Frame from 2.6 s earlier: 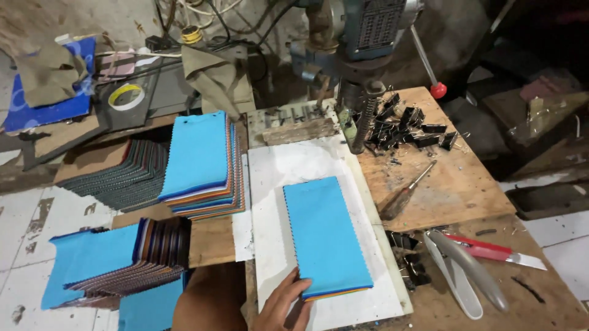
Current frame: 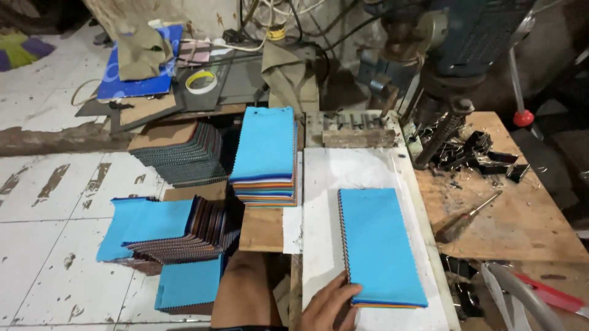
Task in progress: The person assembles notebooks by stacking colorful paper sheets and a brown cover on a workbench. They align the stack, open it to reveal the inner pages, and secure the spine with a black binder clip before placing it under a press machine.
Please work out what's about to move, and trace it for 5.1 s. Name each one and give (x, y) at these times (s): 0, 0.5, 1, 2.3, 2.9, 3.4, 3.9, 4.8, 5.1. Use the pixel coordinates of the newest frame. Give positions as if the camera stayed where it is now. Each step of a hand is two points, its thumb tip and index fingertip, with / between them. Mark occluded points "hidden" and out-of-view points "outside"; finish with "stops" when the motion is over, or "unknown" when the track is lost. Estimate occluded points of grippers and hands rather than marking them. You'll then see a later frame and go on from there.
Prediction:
left hand: (357, 305)/(361, 285) (356, 309)/(359, 283) (357, 313)/(357, 283) (357, 306)/(359, 285) (349, 315)/(346, 307) (351, 311)/(357, 300) (352, 313)/(358, 302) (340, 311)/(338, 292) (341, 303)/(347, 301)

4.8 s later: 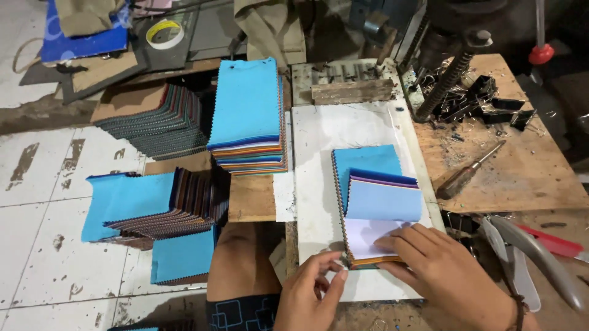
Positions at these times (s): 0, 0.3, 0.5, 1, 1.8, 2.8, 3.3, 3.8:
black binder clip: (467, 250) (467, 250) (467, 250) (467, 250) (473, 255) (422, 283) (400, 300) (363, 288)
left hand: (343, 274)/(340, 254) (344, 265)/(350, 262) (342, 250)/(352, 263) (358, 250)/(356, 274) (364, 251)/(357, 276) (365, 252)/(356, 277) (363, 251)/(355, 275) (364, 252)/(349, 276)
right hand: (383, 267)/(378, 246) (385, 260)/(379, 235) (384, 259)/(378, 234) (386, 273)/(384, 247) (492, 259)/(491, 249) (437, 281)/(432, 297) (407, 307)/(400, 305) (377, 305)/(366, 307)

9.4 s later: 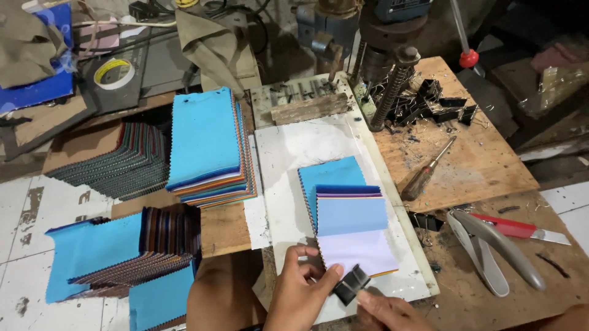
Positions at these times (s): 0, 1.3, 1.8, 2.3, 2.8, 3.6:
black binder clip: hidden (361, 271) (362, 272) (365, 285) stops
left hand: (339, 267)/(319, 258) (339, 270)/(318, 257) (342, 271)/(319, 257) (341, 242)/(314, 211) (321, 241)/(320, 227) (342, 249)/(322, 221)

